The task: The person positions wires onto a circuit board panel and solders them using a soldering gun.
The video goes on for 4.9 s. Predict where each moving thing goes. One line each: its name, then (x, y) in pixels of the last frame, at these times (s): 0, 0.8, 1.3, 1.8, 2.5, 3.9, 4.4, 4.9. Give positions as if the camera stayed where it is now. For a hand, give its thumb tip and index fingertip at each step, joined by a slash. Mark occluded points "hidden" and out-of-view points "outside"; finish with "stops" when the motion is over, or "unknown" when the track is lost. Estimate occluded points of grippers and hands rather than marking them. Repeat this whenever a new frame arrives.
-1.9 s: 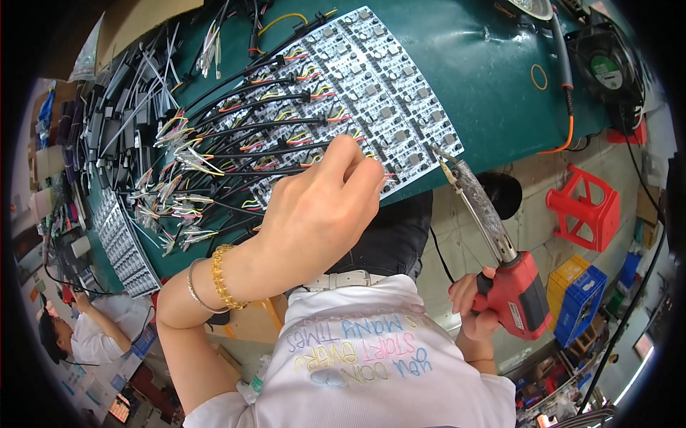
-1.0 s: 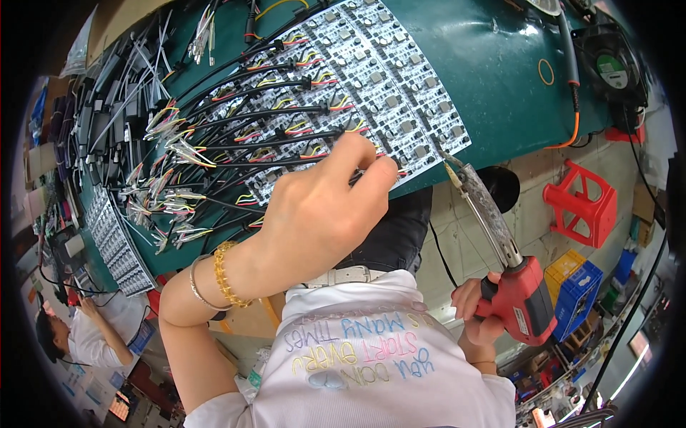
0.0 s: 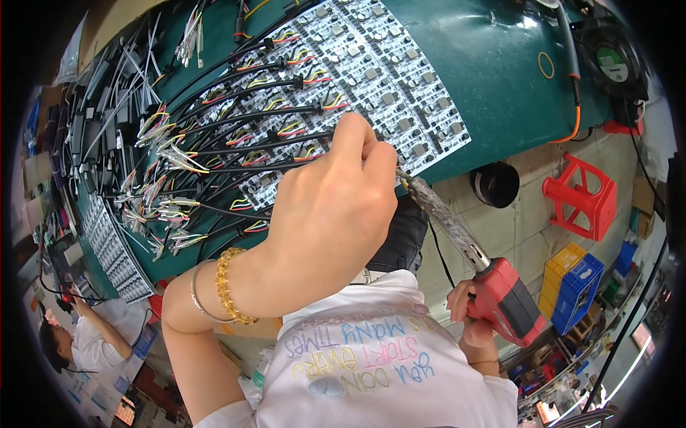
red soldering gun: (494, 287) (489, 290) (496, 294) (480, 294) (498, 291) (489, 288) (480, 285) (487, 294)
black cable with colored wires: (253, 216) (256, 217) (251, 218) (255, 219) (241, 214) stops
left hand: (373, 178)/(373, 173) (377, 177)/(368, 174) (377, 188)/(373, 184) (375, 186)/(372, 183) (363, 195)/(368, 190) (369, 185)/(374, 180) (370, 186)/(370, 183) (369, 188)/(368, 184)
right hand: (474, 328)/(461, 313) (465, 331)/(452, 314) (479, 341)/(460, 290) (438, 315)/(444, 311) (475, 338)/(465, 279) (468, 338)/(459, 284) (448, 315)/(445, 313) (433, 317)/(442, 311)

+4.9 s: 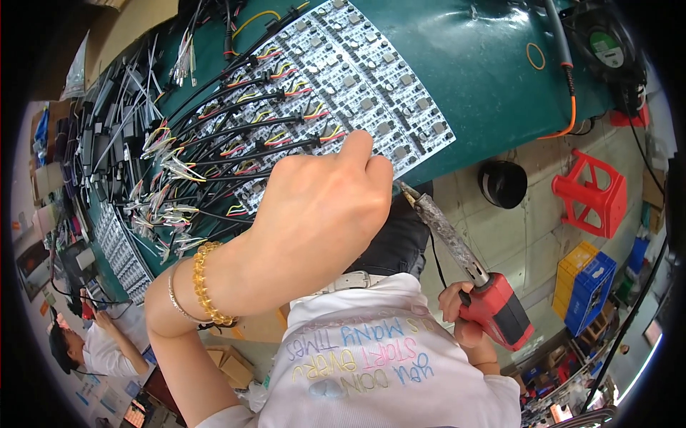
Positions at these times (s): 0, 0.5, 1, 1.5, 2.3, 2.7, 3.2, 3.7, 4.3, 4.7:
red soldering gun: (491, 296) (544, 221) (507, 145) (547, 81) outside outside outside outside (518, 49) (559, 129)
black cable with colored wires: (240, 220) (254, 217) (260, 231) stops
black cable with colored wires: hidden hidden hidden outside (280, 83) (298, 84) (278, 91) (273, 111) (240, 58) (276, 49)
left hand: (359, 189)/(357, 186) (367, 195)/(368, 190) (216, 35)/(200, 28) (222, 5)/(207, 8) (235, 126)/(222, 120) (313, 109)/(325, 77) (321, 88)/(313, 59) (324, 85)/(310, 70) (268, 46)/(250, 46) (292, 43)/(283, 43)
right hand: (435, 319)/(445, 313) (500, 275)/(504, 188) (465, 215)/(458, 134) (472, 155)/(523, 123) (400, 24)/outside (348, 72)/outside (356, 57)/(347, 35) (355, 66)/(348, 51) (388, 116)/(395, 112) (539, 216)/(514, 116)

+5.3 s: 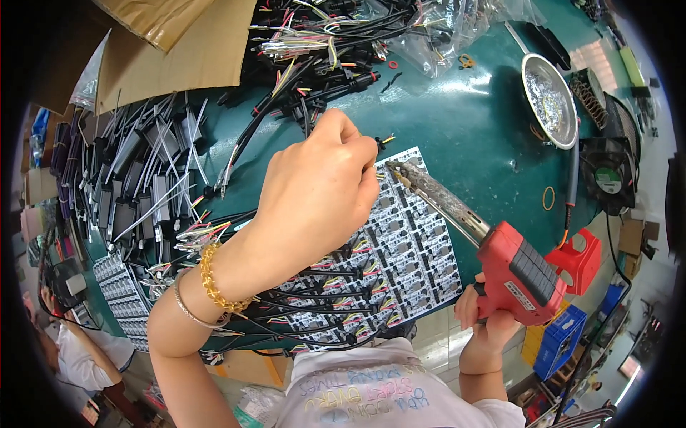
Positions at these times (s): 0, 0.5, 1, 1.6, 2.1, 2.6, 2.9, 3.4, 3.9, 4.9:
red soldering gun: (509, 257) (495, 266) (505, 264) (521, 271) (518, 276) (523, 279) (524, 279) (517, 289) (503, 274) (516, 291)
black cable with colored wires: (242, 216) (248, 213) (243, 213) (245, 201) (259, 199) (259, 199) (262, 196) (270, 205) stops
left hand: (364, 171)/(358, 166) (365, 169)/(355, 167) (357, 177)/(356, 166) (368, 172)/(368, 165) (374, 182)/(367, 174) (373, 182)/(368, 174) (375, 183)/(368, 174) (376, 193)/(371, 185) stops
right hand: (502, 322)/(475, 277) (488, 325)/(479, 274) (485, 326)/(468, 278) (508, 329)/(485, 260) (503, 336)/(482, 266) (509, 338)/(485, 271) (511, 339)/(486, 273) (502, 347)/(483, 281) (477, 330)/(467, 296) (501, 347)/(480, 278)

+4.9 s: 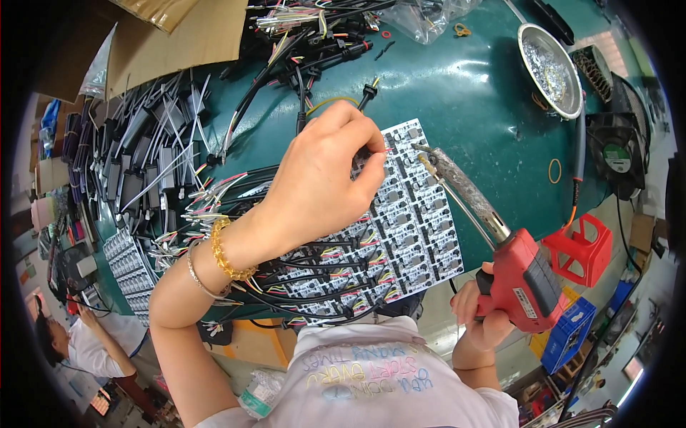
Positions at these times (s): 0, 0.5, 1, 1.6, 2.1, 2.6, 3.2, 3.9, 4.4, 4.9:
red soldering gun: (521, 265) (507, 257) (501, 269) (517, 265) (510, 264) (494, 265) (500, 267) (492, 257) (499, 266) (510, 266)
black cable with colored wires: (266, 169) (269, 168) (273, 171) (253, 170) (255, 162) (258, 159) (256, 157) (252, 157) (255, 143) (252, 143)
right hand: (503, 324)/(484, 252) (493, 318)/(473, 259) (461, 301)/(462, 276) (500, 323)/(484, 254) (498, 324)/(478, 256) (460, 306)/(460, 285) (470, 326)/(467, 266) (467, 316)/(453, 292) (460, 304)/(458, 269) (487, 327)/(473, 255)

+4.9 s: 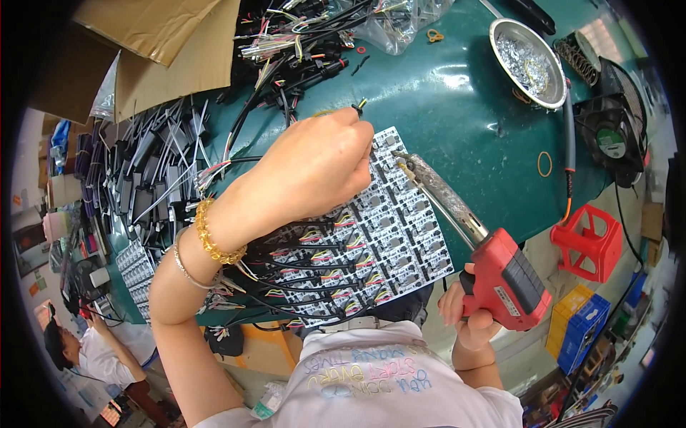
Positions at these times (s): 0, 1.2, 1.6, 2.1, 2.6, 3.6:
red soldering gun: (502, 264) (533, 253) (541, 250) (541, 245) (526, 210) (527, 232)
black cable with colored wires: (249, 159) (274, 177) stops
black cable with colored wires: hidden (240, 122) (238, 169) (379, 189) (372, 257) (358, 224)
left hand: (356, 159)/(351, 153) (222, 152)/(226, 127) (276, 167)/(278, 148) (373, 199)/(375, 184) (413, 251)/(410, 237) (368, 223)/(362, 212)
right hand: (478, 326)/(466, 256) (505, 308)/(494, 239) (492, 290)/(501, 233) (491, 281)/(503, 228) (432, 243)/(437, 228) (433, 268)/(432, 262)

